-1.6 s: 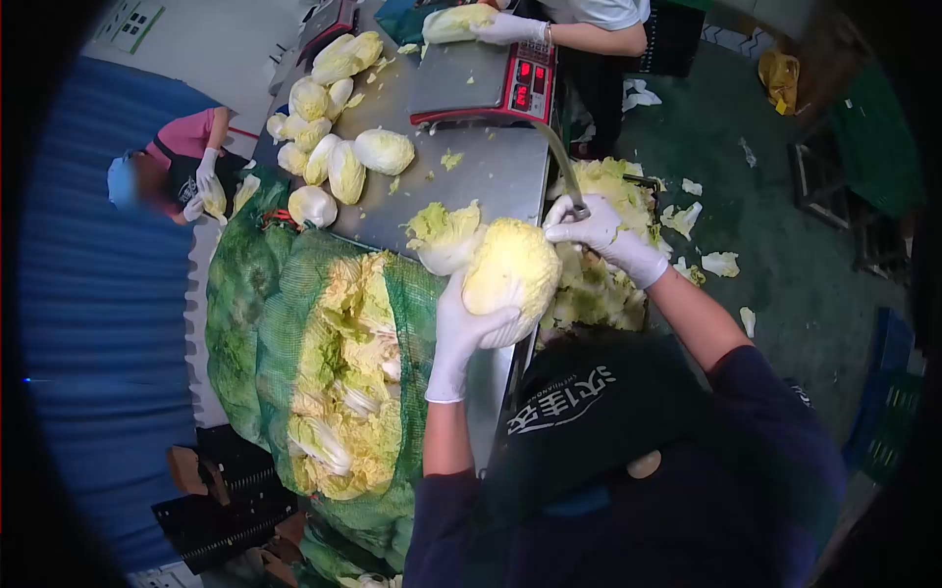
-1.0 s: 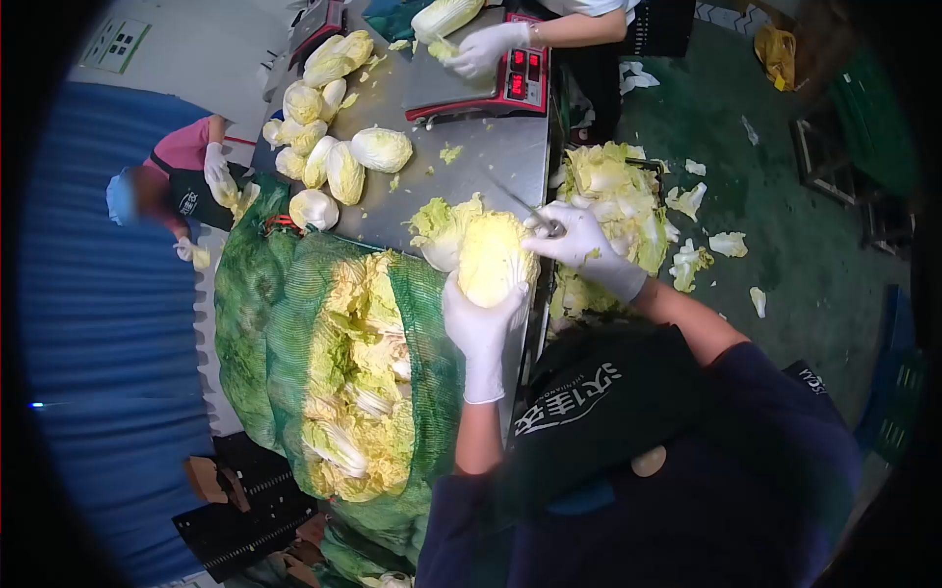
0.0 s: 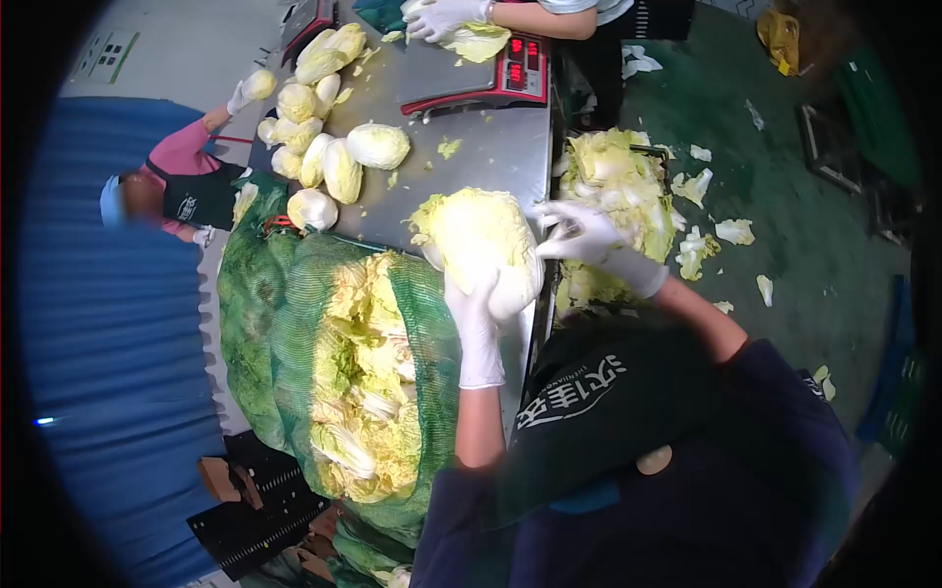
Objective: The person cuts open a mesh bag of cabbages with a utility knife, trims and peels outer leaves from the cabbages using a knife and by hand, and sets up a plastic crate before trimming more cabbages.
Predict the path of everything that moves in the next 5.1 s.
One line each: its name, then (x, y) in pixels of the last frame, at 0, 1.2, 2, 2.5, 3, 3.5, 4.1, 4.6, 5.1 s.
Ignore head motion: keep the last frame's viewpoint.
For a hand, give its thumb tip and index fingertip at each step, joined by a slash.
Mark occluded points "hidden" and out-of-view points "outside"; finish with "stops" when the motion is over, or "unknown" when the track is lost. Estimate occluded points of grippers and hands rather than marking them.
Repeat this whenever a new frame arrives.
curved knife: hidden (592, 170) (522, 196) (510, 165) (520, 172) (535, 177) (560, 205) (521, 208) (575, 191)
pale napa cabbage: (487, 250) (460, 276) (510, 273) (506, 283) (508, 286) (512, 294) (480, 272) (497, 264) (473, 270)
left hand: (485, 270)/(469, 249) (422, 292)/(457, 247) (479, 309)/(494, 263) (470, 317)/(492, 266) (475, 319)/(494, 266) (484, 329)/(496, 275) (455, 297)/(470, 270) (498, 291)/(470, 251) (428, 286)/(457, 257)
right hand: (547, 250)/(545, 209) (600, 208)/(599, 196) (516, 232)/(500, 202) (523, 241)/(515, 220) (536, 251)/(533, 230) (540, 253)/(540, 239) (560, 266)/(549, 231) (523, 272)/(517, 245) (564, 230)/(563, 179)

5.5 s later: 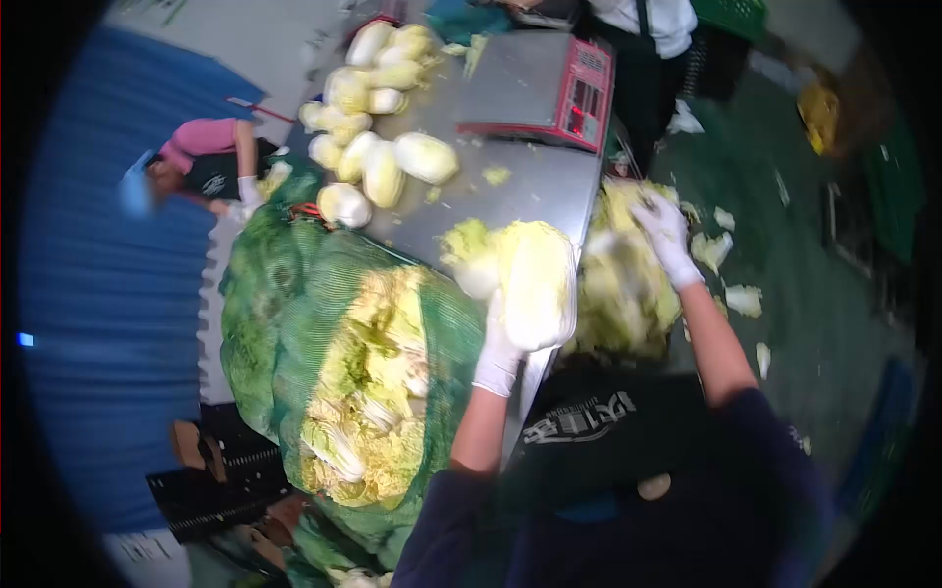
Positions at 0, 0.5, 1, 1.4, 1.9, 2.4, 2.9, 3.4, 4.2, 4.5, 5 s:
curved knife: (685, 276) (735, 300) (672, 276) (605, 253) (611, 228) (616, 204) (365, 394) (410, 384) (613, 231) (592, 253) hidden
pale napa cabbage: (536, 284) (361, 71) (374, 98) (384, 121) (384, 121) (384, 121) (384, 121) hidden hidden hidden hidden
pale napa cabbage: hidden hidden hidden hidden (411, 445) (411, 445) (421, 446) (413, 423) (551, 290) (545, 295) (538, 297)
left hand: (490, 280)/(529, 268) (343, 70)/(360, 64) unknown
right hand: (627, 212)/(635, 202) (710, 328)/(714, 324) unknown

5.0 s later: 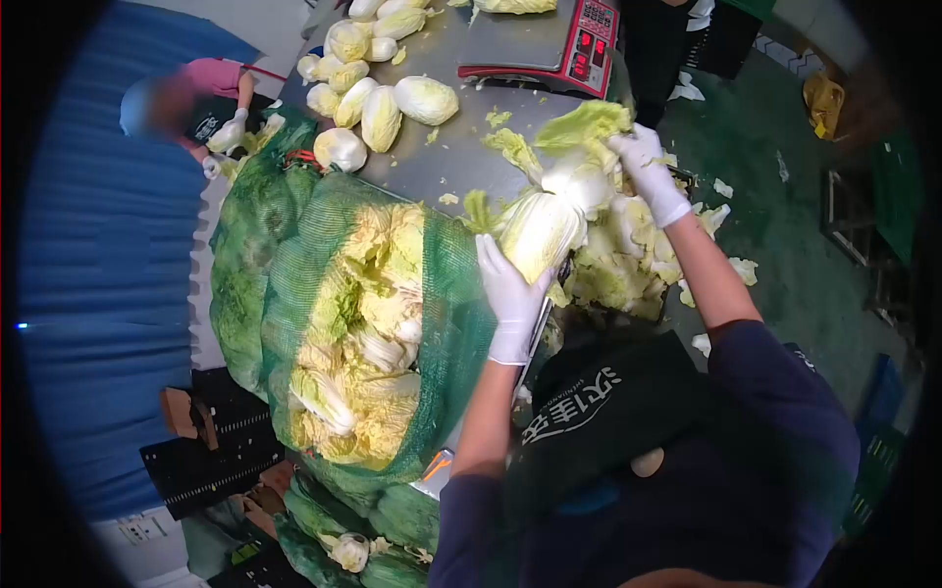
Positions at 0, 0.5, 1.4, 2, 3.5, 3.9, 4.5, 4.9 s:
curved knife: hidden hidden (577, 210) (639, 163) (537, 148) (539, 105) (556, 133) (564, 149)
pale napa cabbage: (542, 231) (554, 220) (552, 226) (530, 193) (522, 189) (529, 170) (513, 232) (516, 232)
left hand: (548, 265)/(491, 229) (556, 258)/(516, 206) (554, 261)/(523, 210) (558, 224)/(516, 183) (472, 180)/(466, 179) (535, 193)/(496, 164) (522, 259)/(476, 218) (517, 254)/(490, 233)
right hand: (601, 140)/(600, 136) (635, 200)/(639, 183) (595, 242)/(599, 247) (644, 192)/(647, 183) (512, 161)/(528, 148) (527, 135)/(540, 139) (525, 189)/(526, 190) (569, 178)/(572, 175)

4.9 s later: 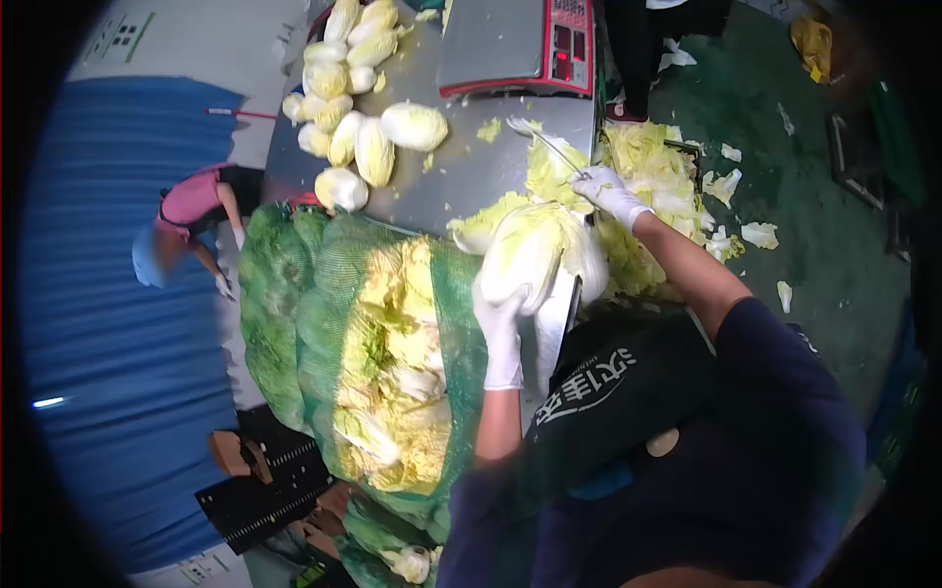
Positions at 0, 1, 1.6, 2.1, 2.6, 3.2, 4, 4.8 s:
curved knife: (561, 156) (661, 113) (578, 184) (548, 200) (540, 183) (547, 181) (523, 140) (616, 202)
pale napa cabbage: (524, 256) (527, 232) (531, 223) (528, 250) (529, 250) (530, 238) (469, 177) (402, 115)
left hand: (526, 285)/(498, 263) (450, 249)/(474, 216) (459, 223)/(491, 203) (469, 211)/(486, 188) (489, 214)/(474, 190) (535, 252)/(480, 202) (380, 168)/(405, 144) (341, 138)/(355, 114)
right hand: (571, 186)/(573, 181) (627, 160)/(621, 156) (582, 237)/(574, 190) (555, 228)/(546, 206) (546, 239)/(542, 216) (552, 261)/(535, 216) (514, 193)/(515, 156) (622, 243)/(622, 222)

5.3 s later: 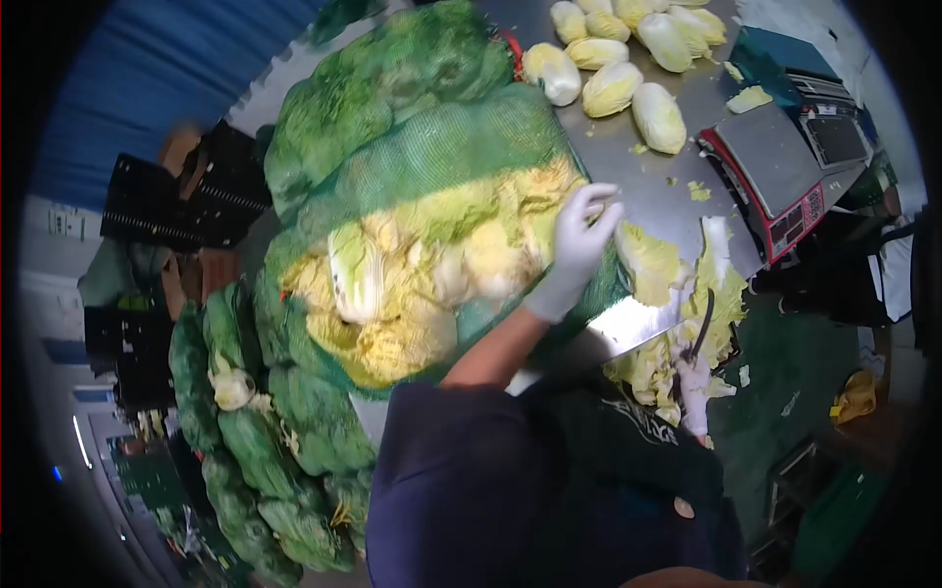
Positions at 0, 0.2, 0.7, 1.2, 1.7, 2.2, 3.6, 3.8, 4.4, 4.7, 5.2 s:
curved knife: (705, 320) (635, 277) (385, 305) (449, 287) (736, 267) (725, 271) (702, 330) (705, 326) (718, 311) (738, 303) (741, 291)
yellow napa cabbage: (405, 338) (405, 338) (391, 340) (430, 312) (656, 289) (681, 298) (655, 320) (655, 317) (690, 310) (690, 289) (696, 303)
left hand: (618, 210)/(612, 192) (489, 337)/(482, 335) (393, 363)/(365, 365) (453, 348)/(403, 337) (674, 351)/(627, 291) (681, 324)/(664, 270) (641, 353)/(648, 298) (641, 348)/(648, 293) (671, 342)/(683, 288) (685, 277)/(680, 270) (686, 293)/(679, 266)
right hand: (676, 355)/(680, 340) (608, 323)/(606, 305) (403, 342)/(393, 300) (455, 345)/(437, 307) (669, 344)/(696, 255) (713, 303)/(720, 285) (688, 368)/(689, 367) (686, 366)/(688, 362) (708, 338)/(707, 326) (726, 329)/(731, 305) (728, 313)/(735, 300)

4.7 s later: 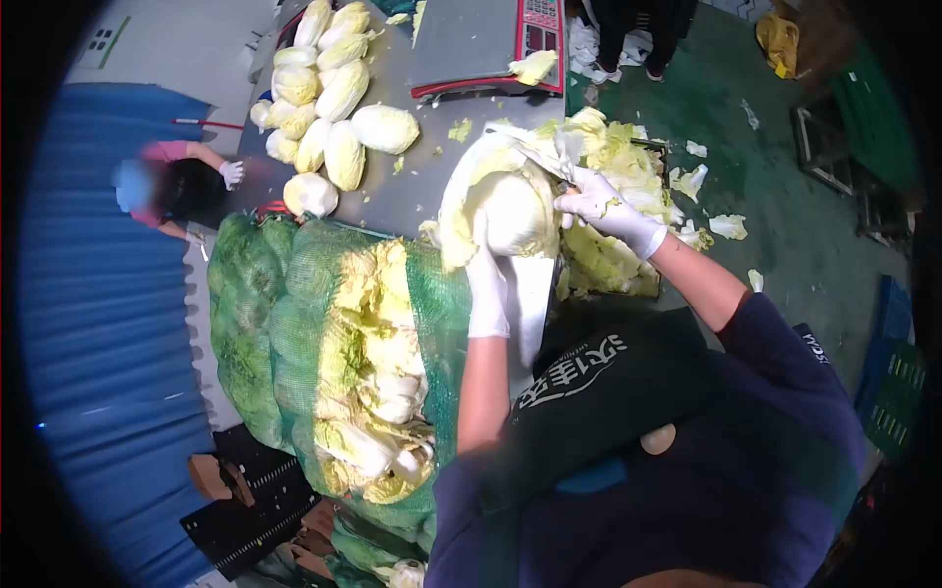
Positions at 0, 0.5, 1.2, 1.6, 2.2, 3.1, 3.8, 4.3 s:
curved knife: (546, 171) (534, 162) (526, 153) (521, 148) (524, 144) (498, 159) (593, 145) (603, 188)
yellow napa cabbage: (512, 210) (527, 212) (515, 206) (541, 218) (543, 217) (519, 231) (514, 240) (496, 241)
left hand: (485, 219)/(487, 212) (506, 222)/(485, 210) (546, 228)/(472, 186) (572, 241)/(503, 201) (569, 246)/(502, 199) (541, 260)/(475, 221) (480, 278)/(473, 248) (455, 266)/(490, 220)
right hand: (561, 200)/(547, 177) (543, 193)/(546, 169) (570, 188)/(569, 160) (527, 180)/(541, 171) (528, 175)/(530, 172) (512, 184)/(516, 171) (586, 187)/(578, 171) (568, 247)/(564, 228)

